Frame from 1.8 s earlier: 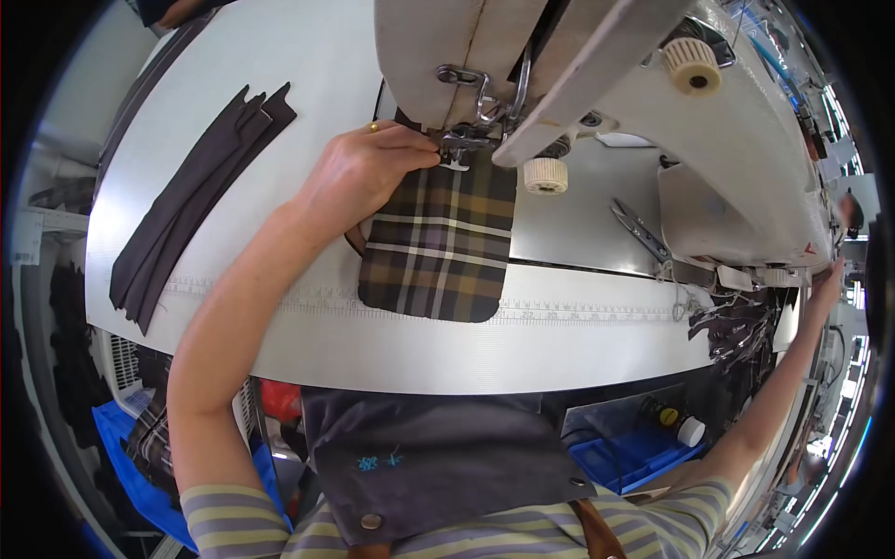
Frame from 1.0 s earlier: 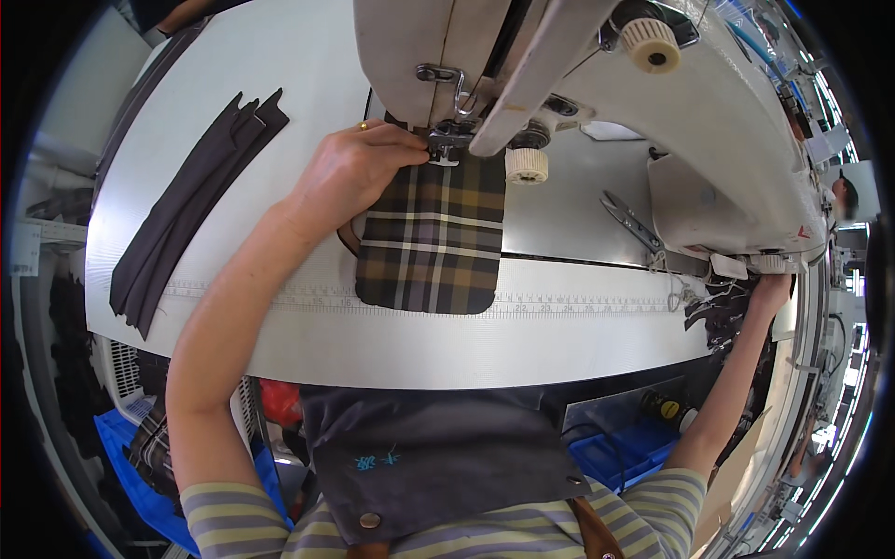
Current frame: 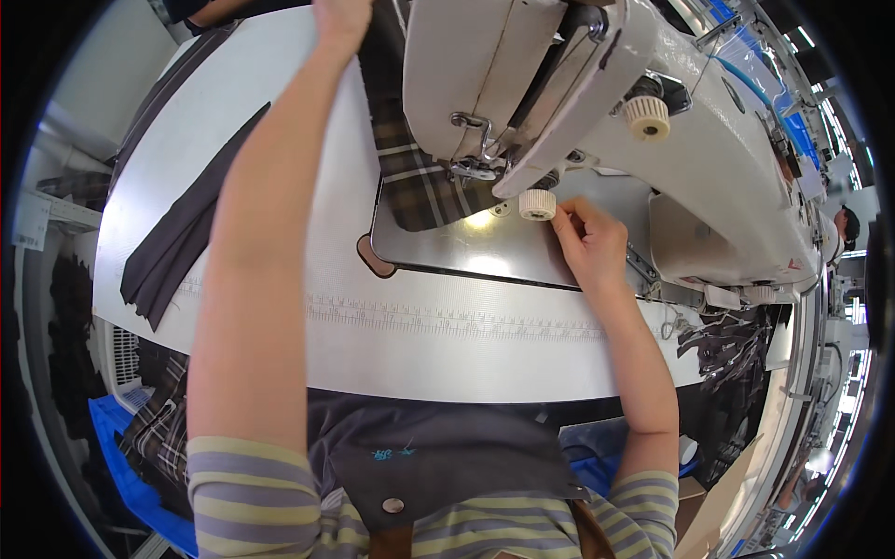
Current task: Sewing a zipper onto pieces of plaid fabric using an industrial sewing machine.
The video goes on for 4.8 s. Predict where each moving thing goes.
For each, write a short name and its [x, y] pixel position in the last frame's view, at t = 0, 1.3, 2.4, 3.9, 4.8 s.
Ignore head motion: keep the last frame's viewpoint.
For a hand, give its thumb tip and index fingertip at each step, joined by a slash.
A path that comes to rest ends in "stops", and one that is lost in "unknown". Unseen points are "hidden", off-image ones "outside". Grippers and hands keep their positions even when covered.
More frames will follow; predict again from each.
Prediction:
plaid fabric panel with zipper: [406, 140] [454, 292] [457, 266] [456, 271] [459, 275]
left hand: outside [421, 221]/[439, 208] [442, 226]/[453, 194] [444, 233]/[456, 202] [440, 251]/[451, 232]
right hand: [549, 208]/[558, 220] [467, 265]/[463, 255] [492, 238]/[483, 223] [484, 243]/[478, 215] [467, 253]/[466, 219]

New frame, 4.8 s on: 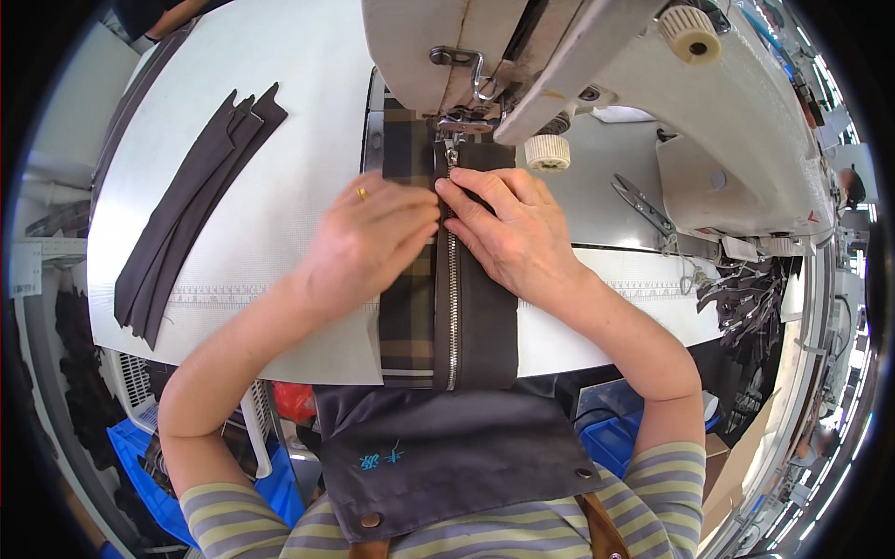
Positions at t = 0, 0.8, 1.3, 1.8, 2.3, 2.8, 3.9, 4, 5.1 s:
left hand: [422, 228]/[432, 206] [415, 153]/[418, 142] [424, 139]/[417, 128] [431, 113]/[433, 94] [397, 192]/[403, 181] [412, 196]/[422, 168] [427, 197]/[434, 167] [426, 197]/[433, 167] [422, 220]/[432, 190]
right hand: [453, 225]/[446, 188] [463, 169]/[450, 151] [466, 170]/[448, 149] [473, 175]/[451, 154] [483, 197]/[458, 169] [481, 221]/[471, 203] [471, 208]/[460, 184] [470, 207]/[460, 184] [451, 228]/[443, 188]

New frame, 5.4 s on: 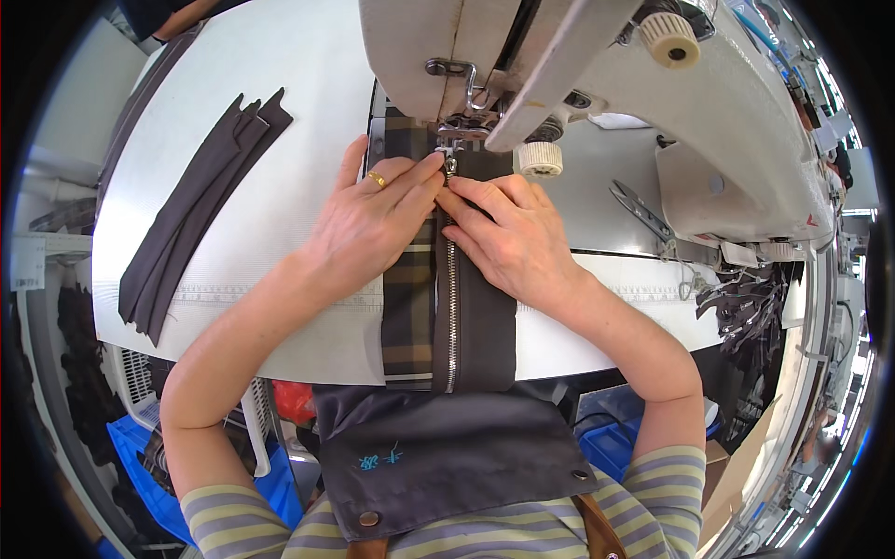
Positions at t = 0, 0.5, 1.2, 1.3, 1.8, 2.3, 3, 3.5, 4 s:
plaid fabric panel with zipper: [445, 254] [441, 253] [439, 236] [437, 237] [437, 249] [443, 265] [459, 275] [458, 272] [459, 266]
dark fabric strip: [178, 207] [178, 207] [185, 212] [183, 213] [276, 357] [303, 364] [398, 281] [397, 273] [398, 268]
left hand: [414, 208]/[429, 177] [410, 200]/[430, 170] [227, 147]/[221, 141] [221, 150]/[216, 147] [266, 323]/[257, 267] [261, 398]/[302, 345] [382, 222]/[431, 187] [391, 202]/[425, 176] [381, 218]/[430, 178]

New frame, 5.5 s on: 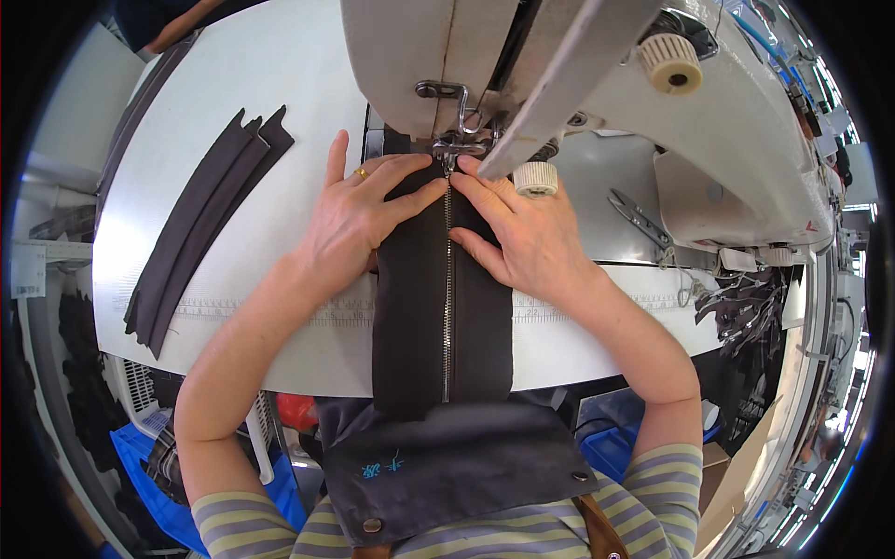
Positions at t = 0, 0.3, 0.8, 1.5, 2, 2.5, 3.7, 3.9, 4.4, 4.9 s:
left hand: [382, 225]/[443, 181] [380, 230]/[436, 182] [365, 236]/[430, 178] [382, 219]/[437, 179] [384, 220]/[435, 180] [381, 228]/[439, 183] [389, 221]/[436, 181] [388, 218]/[438, 180] [379, 219]/[436, 184] [365, 222]/[433, 184]
right hand: [457, 236]/[468, 191] [700, 240]/[731, 185] [832, 207]/[823, 202] [469, 163]/[465, 145] [464, 164]/[463, 162] [502, 202]/[497, 173] [640, 237]/[649, 203] [476, 213]/[457, 181] [468, 215]/[462, 189] [466, 215]/[465, 190]

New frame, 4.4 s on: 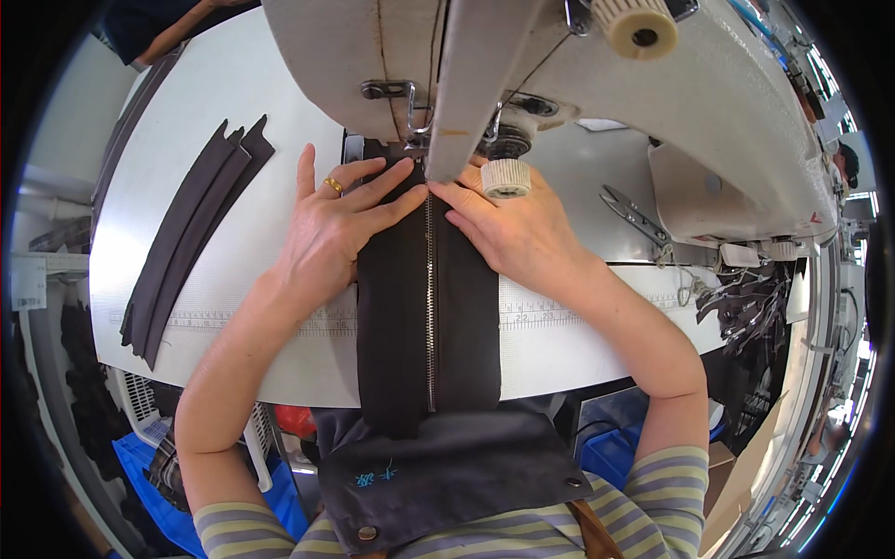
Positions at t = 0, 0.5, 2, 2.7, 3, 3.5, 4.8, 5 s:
right hand: [455, 217]/[447, 191] [452, 218]/[450, 192] [649, 233]/[641, 213] [445, 158]/[449, 151] [438, 165]/[445, 166] [439, 171]/[436, 154] [471, 217]/[440, 192] [476, 211]/[432, 183]

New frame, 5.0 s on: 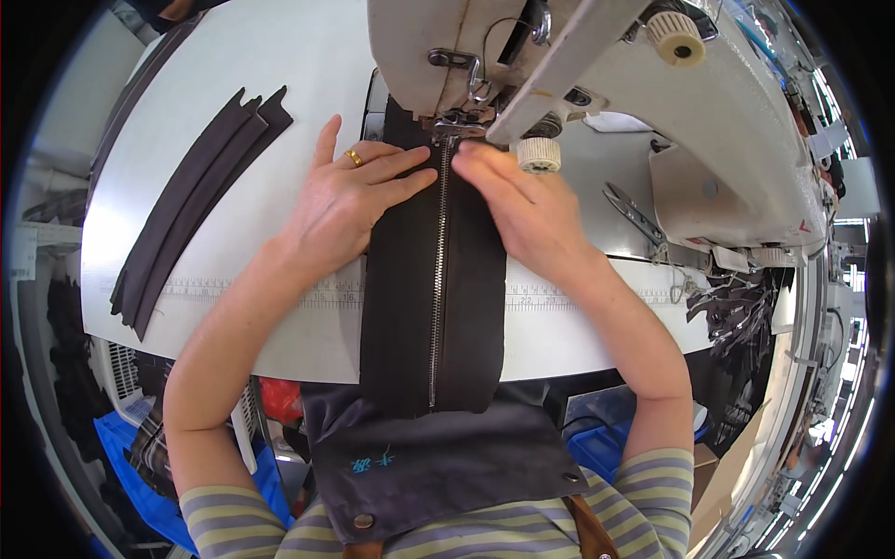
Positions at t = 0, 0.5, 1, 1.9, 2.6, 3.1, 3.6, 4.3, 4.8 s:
plaid fabric panel with zipper: [461, 266] [462, 265] [452, 269] [456, 280] [459, 273] [461, 272] [463, 271] [462, 266] [465, 246]
dark fabric strip: [400, 266] [403, 265] [368, 272] [389, 282] [403, 274] [403, 272] [405, 270] [409, 265] [410, 251]
left hand: [373, 193]/[427, 170] [375, 192]/[428, 169] [369, 340]/[392, 334] [362, 345]/[396, 325] [384, 350]/[411, 322] [399, 212]/[445, 189] [423, 211]/[437, 176] [427, 229]/[433, 173] [429, 238]/[441, 173]
right hand: [487, 197]/[450, 166] [496, 188]/[454, 150] [515, 292]/[500, 269] [450, 385]/[431, 356] [452, 388]/[436, 349] [449, 388]/[429, 354] [450, 392]/[431, 359] [451, 381]/[438, 343] [465, 356]/[440, 322]

